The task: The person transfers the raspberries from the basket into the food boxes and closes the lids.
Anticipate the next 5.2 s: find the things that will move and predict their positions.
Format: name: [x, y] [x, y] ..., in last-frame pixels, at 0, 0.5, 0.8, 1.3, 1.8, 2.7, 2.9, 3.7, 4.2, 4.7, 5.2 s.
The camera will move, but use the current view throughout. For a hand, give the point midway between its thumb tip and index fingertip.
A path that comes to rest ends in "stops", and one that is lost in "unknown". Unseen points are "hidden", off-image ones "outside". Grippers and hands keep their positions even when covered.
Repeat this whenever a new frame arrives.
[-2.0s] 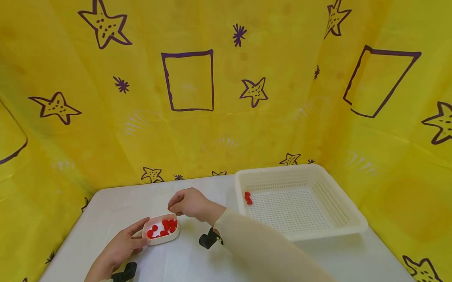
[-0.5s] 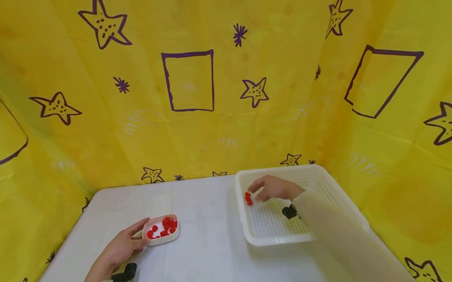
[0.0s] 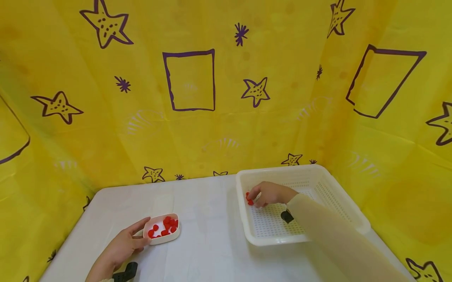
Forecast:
red raspberry: [251, 203] [252, 203] [253, 204] [253, 198] [235, 176] [162, 218] [155, 232] stops
right hand: [250, 206] [250, 209] [251, 209] [252, 201] [233, 179] [157, 218] [161, 216] [243, 166] [251, 197] [246, 202] [247, 205]

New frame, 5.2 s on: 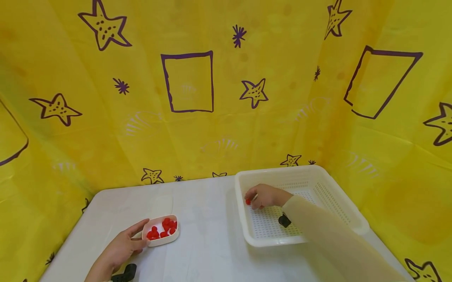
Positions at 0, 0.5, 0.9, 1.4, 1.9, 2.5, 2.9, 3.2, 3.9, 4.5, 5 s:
red raspberry: [248, 198] [248, 199] [248, 196] [223, 176] [173, 206] [159, 228] stops
right hand: [246, 206] [246, 207] [247, 203] [219, 181] [169, 210] [158, 217] [187, 179] [233, 165] [253, 197] [249, 206] [250, 207]

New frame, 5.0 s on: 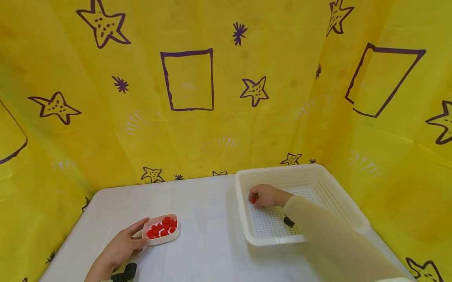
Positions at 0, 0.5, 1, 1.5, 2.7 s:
red raspberry: [253, 200] [254, 194] [248, 178] [193, 187] [164, 227]
right hand: [250, 206] [254, 199] [244, 181] [189, 191] [167, 207]

